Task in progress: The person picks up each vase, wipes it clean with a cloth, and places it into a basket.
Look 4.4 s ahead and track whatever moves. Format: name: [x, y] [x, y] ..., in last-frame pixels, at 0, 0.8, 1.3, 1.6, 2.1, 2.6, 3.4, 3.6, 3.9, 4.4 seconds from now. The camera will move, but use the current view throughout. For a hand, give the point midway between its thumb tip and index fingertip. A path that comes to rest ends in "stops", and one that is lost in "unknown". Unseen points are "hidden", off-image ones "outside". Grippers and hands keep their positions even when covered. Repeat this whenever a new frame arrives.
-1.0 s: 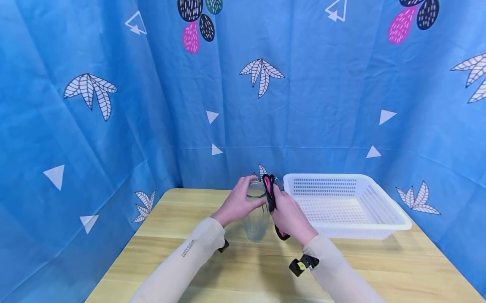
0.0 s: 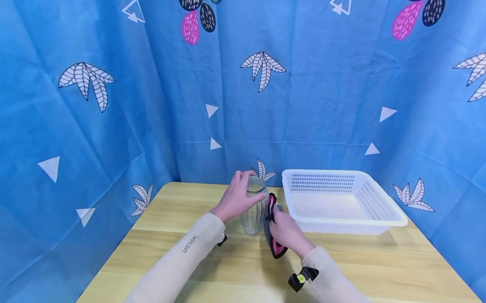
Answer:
gray and pink cloth: [273, 226] [273, 200] [273, 229] [273, 229] [275, 205] [275, 208] [275, 229] [276, 217] [274, 206] [274, 214]
right hand: [267, 215] [266, 191] [265, 219] [268, 218] [270, 196] [269, 201] [270, 219] [271, 208] [272, 198] [269, 207]

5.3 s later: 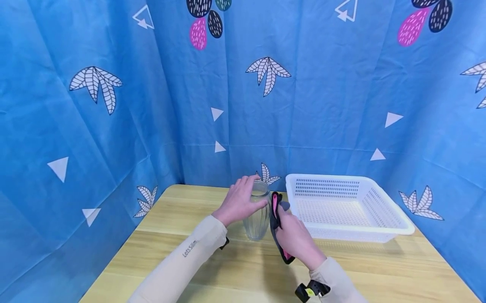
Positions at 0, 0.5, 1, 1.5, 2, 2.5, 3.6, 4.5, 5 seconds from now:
gray and pink cloth: [278, 226] [276, 210] [274, 232] [277, 234] [276, 210] [277, 215] [278, 215] [275, 235] [276, 232]
right hand: [273, 219] [272, 203] [268, 227] [272, 225] [273, 200] [272, 209] [274, 209] [270, 228] [272, 222]

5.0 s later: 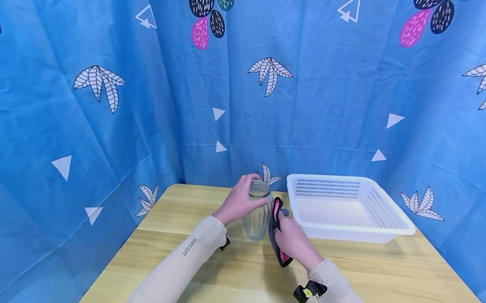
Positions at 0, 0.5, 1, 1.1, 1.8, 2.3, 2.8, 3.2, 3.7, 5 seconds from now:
gray and pink cloth: [277, 231] [277, 209] [278, 223] [276, 226] [277, 232] [278, 213] [277, 224] [275, 238] [278, 223] [276, 239]
right hand: [273, 222] [276, 200] [273, 217] [272, 220] [273, 223] [276, 203] [272, 218] [272, 227] [272, 215] [272, 230]

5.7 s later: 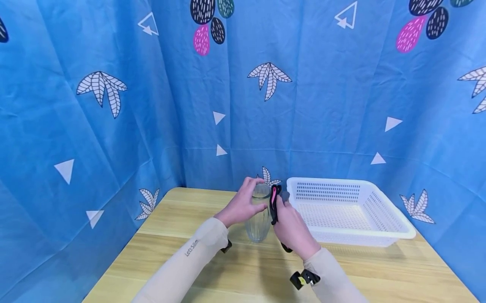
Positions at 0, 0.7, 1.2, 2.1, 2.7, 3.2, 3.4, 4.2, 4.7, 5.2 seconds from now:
gray and pink cloth: [276, 215] [275, 238] [276, 238] [278, 225] [276, 242] [279, 222] [278, 218] [276, 239] [278, 229] [280, 215]
right hand: [275, 207] [271, 232] [272, 229] [273, 217] [272, 235] [274, 211] [276, 206] [273, 231] [275, 219] [275, 206]

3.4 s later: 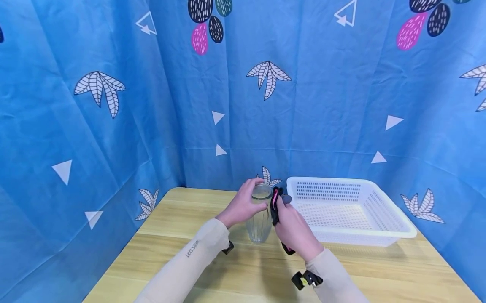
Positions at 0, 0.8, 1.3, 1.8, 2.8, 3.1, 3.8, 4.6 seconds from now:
gray and pink cloth: [277, 218] [275, 239] [277, 229] [279, 215] [277, 242] [277, 231] [278, 221] [277, 240]
right hand: [276, 206] [272, 231] [274, 219] [275, 205] [273, 233] [273, 223] [274, 214] [273, 231]

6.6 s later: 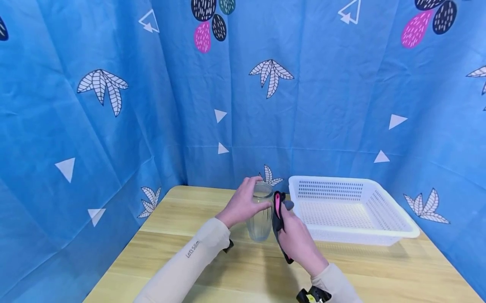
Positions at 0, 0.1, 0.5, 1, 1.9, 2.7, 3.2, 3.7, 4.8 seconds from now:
gray and pink cloth: [279, 226] [280, 220] [280, 212] [278, 231] [280, 212] [277, 233] [278, 237] [279, 211] [278, 240]
right hand: [275, 214] [276, 209] [276, 203] [275, 223] [276, 201] [272, 225] [276, 228] [277, 202] [274, 232]

